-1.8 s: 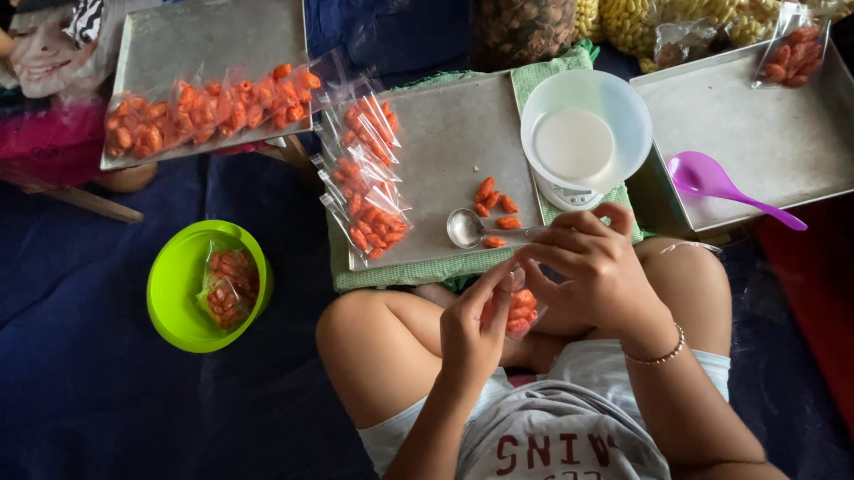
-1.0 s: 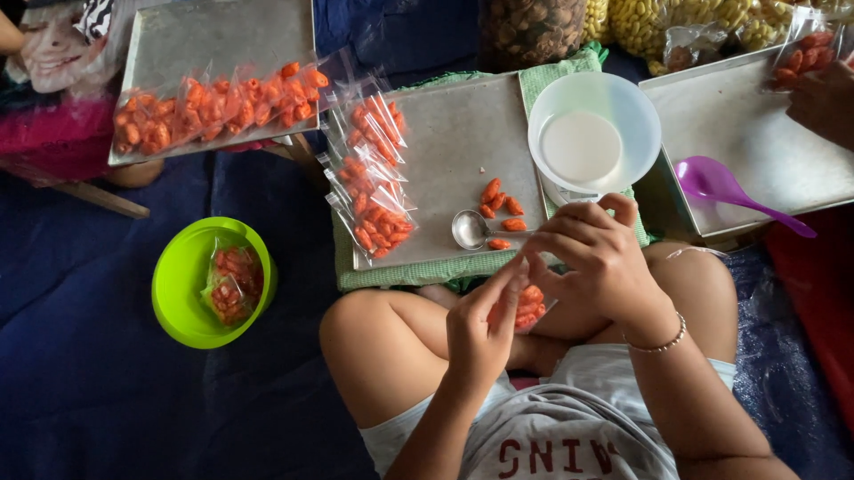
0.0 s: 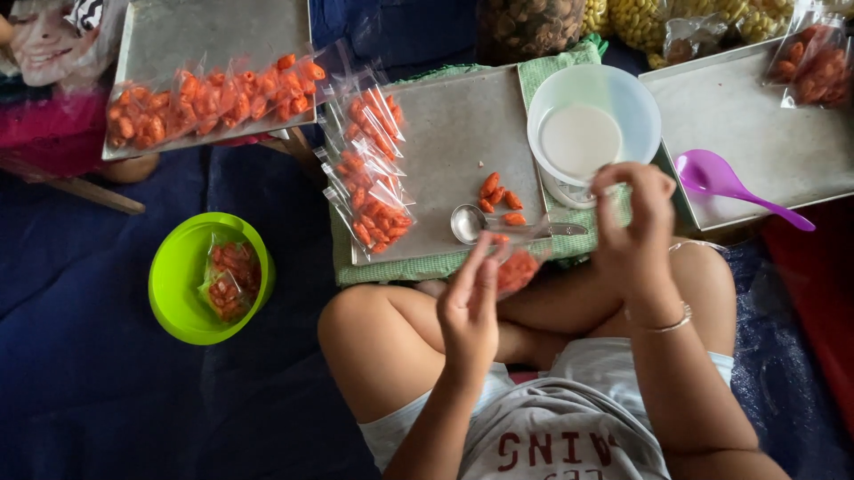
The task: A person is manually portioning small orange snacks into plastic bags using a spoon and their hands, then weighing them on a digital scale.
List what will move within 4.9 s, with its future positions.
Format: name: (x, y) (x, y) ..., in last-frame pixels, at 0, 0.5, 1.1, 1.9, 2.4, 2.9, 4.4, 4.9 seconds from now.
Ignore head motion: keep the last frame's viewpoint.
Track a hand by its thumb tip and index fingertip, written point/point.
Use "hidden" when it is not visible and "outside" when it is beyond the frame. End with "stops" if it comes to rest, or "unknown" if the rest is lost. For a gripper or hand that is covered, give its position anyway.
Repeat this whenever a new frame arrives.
clear bag of orange snacks: (515, 269) (492, 276) (500, 284) (497, 289) (516, 293) (497, 286) (517, 284) (528, 298)
left hand: (492, 267)/(488, 233) (445, 266)/(436, 233) (455, 272)/(444, 235) (453, 277)/(441, 239) (471, 278)/(460, 238) (452, 273)/(440, 236) (499, 256)/(510, 243) (482, 272)/(488, 248)
right hand: (602, 192)/(595, 191) (732, 247)/(721, 241) (787, 404)/(800, 379) (721, 353)/(744, 360) (648, 289)/(662, 309) (766, 359)/(810, 360) (545, 255)/(539, 245) (561, 260)/(551, 239)

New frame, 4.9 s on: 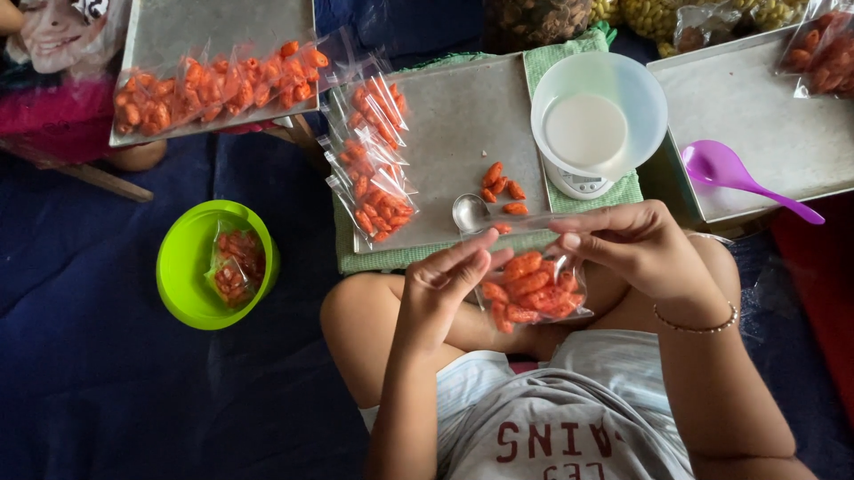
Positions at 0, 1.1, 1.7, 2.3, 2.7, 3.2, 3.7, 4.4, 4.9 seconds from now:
clear bag of orange snacks: (532, 287) (552, 317) (543, 289) (475, 241) (528, 287) (285, 237) (203, 292) (193, 300) (193, 300)
clear bag of orange snacks: (383, 215) (383, 215) (383, 215) (383, 215) (383, 215) (383, 215) (383, 215) (358, 207) (507, 263)
left hand: (486, 260)/(493, 235) (494, 327)/(502, 328) (464, 291)/(471, 294) (484, 242)/(493, 246) (524, 318)/(518, 294) (287, 231)/(265, 230) (210, 253)/(181, 262) (343, 215)/(344, 208) (475, 251)/(487, 233)
right hand: (567, 248)/(557, 226) (612, 266)/(585, 270) (581, 278)/(576, 255) (502, 334)/(486, 319) (518, 299)/(512, 282) (578, 244)/(578, 217) (613, 252)/(610, 233) (571, 264)/(567, 243) (529, 254)/(538, 219)

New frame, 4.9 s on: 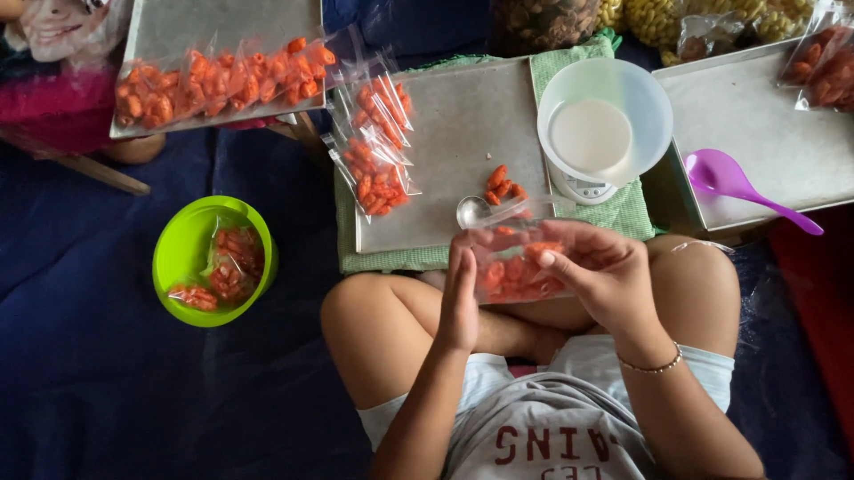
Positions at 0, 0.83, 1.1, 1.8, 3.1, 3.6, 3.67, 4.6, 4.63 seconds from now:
clear bag of orange snacks: (518, 269) (528, 283) (532, 288) (542, 290) (546, 288) (553, 310) (553, 310) (514, 288) (511, 287)
left hand: (483, 257)/(493, 240) (557, 279)/(544, 255) (556, 279)/(544, 254) (497, 248)/(503, 233) (525, 282)/(526, 260) (555, 286)/(558, 259) (560, 286)/(562, 259) (482, 277)/(480, 246) (479, 277)/(477, 245)
right hand: (535, 261)/(544, 227) (544, 270)/(556, 256) (546, 266)/(552, 255) (572, 246)/(570, 233) (624, 241)/(629, 232) (553, 252)/(554, 254) (555, 248)/(555, 250) (715, 221)/(703, 261) (712, 226)/(703, 267)

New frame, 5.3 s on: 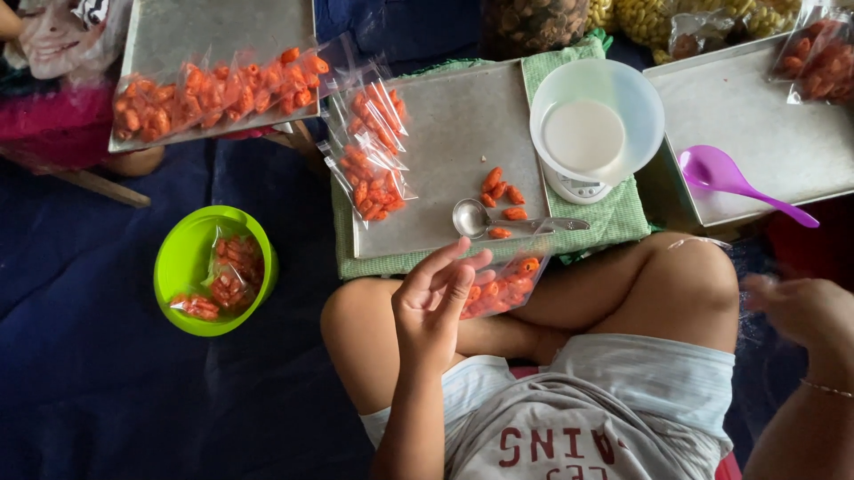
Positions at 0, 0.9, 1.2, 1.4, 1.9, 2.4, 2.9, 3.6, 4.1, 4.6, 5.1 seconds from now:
clear bag of orange snacks: (502, 287) (530, 296) (527, 294) (526, 288) (538, 298) (529, 297) (530, 301) (531, 288) (546, 305) (559, 329) (561, 333)
left hand: (469, 278)/(464, 244) (499, 287)/(495, 252) (499, 272)/(495, 239) (489, 262)/(485, 229) (513, 271)/(512, 247) (502, 265)/(501, 249) (537, 273)/(525, 250) (501, 267)/(520, 254) (488, 287)/(501, 270) (501, 327)/(518, 321) (501, 344)/(508, 343)
right hand: (756, 292)/(770, 306) (594, 295)/(578, 285) (561, 286)/(556, 262) (562, 265)/(552, 255) (557, 269)/(562, 259) (547, 258)/(547, 247) (538, 272)/(534, 251) (565, 274)/(559, 261) (590, 268)/(576, 250) (606, 276)/(598, 283) (627, 291)/(598, 295)

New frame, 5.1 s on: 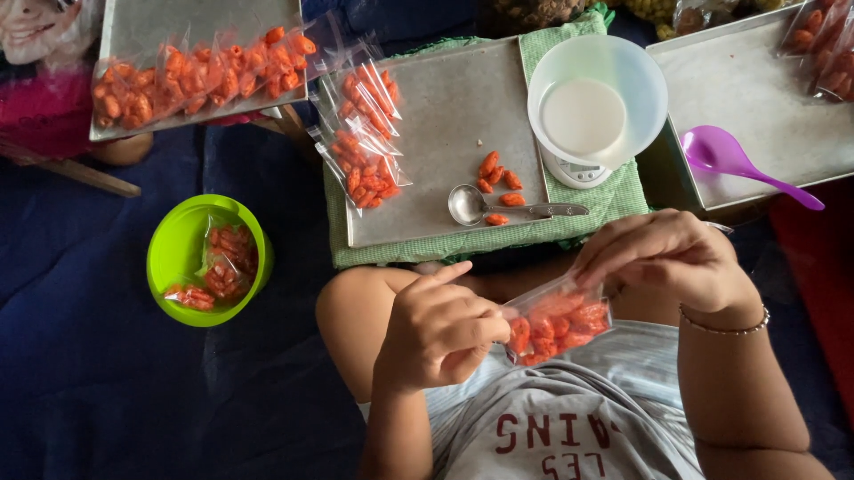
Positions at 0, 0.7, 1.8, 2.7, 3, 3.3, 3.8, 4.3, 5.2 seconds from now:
clear bag of orange snacks: (556, 324) (560, 232) (505, 260) (235, 268) (206, 285) (212, 280) stops
clear bag of orange snacks: (837, 76) (837, 76) (837, 76) (837, 76) (837, 76) (837, 76) (837, 76) (837, 76) outside
left hand: (497, 335)/(504, 335) (457, 282)/(470, 268) (525, 265)/(507, 237) (237, 265)/(214, 259) (194, 283)/(168, 300) (252, 248)/(207, 248) (330, 233)/(293, 221) (329, 232)/(293, 221) (364, 234)/(331, 217)
right hand: (625, 280)/(595, 284) (595, 248)/(594, 236) (523, 277)/(531, 240) (627, 223)/(635, 231) (713, 236)/(723, 267) (757, 288)/(759, 303) (750, 300)/(765, 327) (767, 110)/(808, 60) (786, 108)/outside

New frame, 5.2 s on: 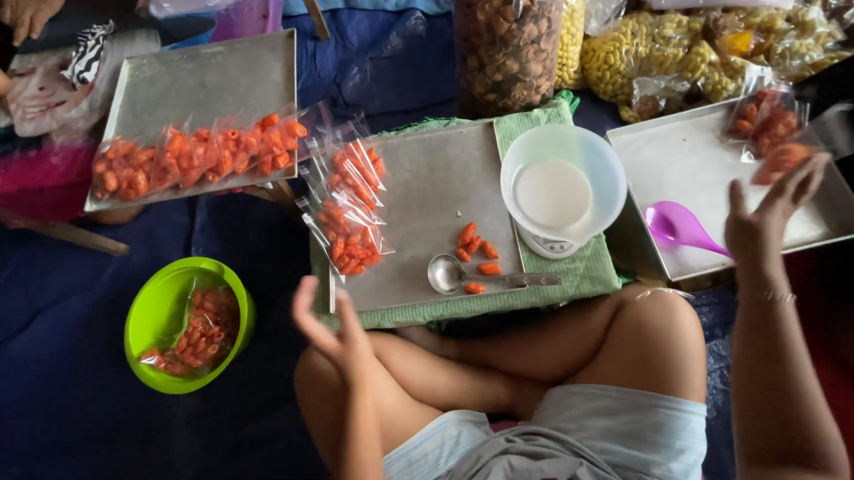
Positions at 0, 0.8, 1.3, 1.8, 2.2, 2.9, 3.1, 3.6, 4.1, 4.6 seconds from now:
clear bag of orange snacks: (783, 161) (501, 287) (502, 326) (499, 329) (499, 325) (491, 312) (481, 310) (411, 299) (402, 312) (413, 308)
metal spoon: (479, 277) (479, 277) (479, 277) (479, 277) (479, 277) (479, 277) (479, 277) (475, 272) (487, 256) (495, 276)
left hand: (346, 299)/(314, 283) (505, 342)/(487, 275) (513, 318)/(507, 303) (491, 303)/(497, 291) (486, 299)/(493, 292) (490, 308)/(483, 281) (496, 318)/(485, 303) (409, 289)/(405, 275) (406, 305)/(398, 287) (435, 317)/(413, 288)
right hand: (734, 187)/(818, 157) (528, 388)/(504, 326) (528, 311)/(532, 303) (530, 310)/(542, 307) (516, 302)/(520, 290) (511, 293)/(513, 279) (506, 294)/(508, 279) (520, 284)/(519, 266) (537, 274)/(531, 261) (551, 291)/(544, 285)

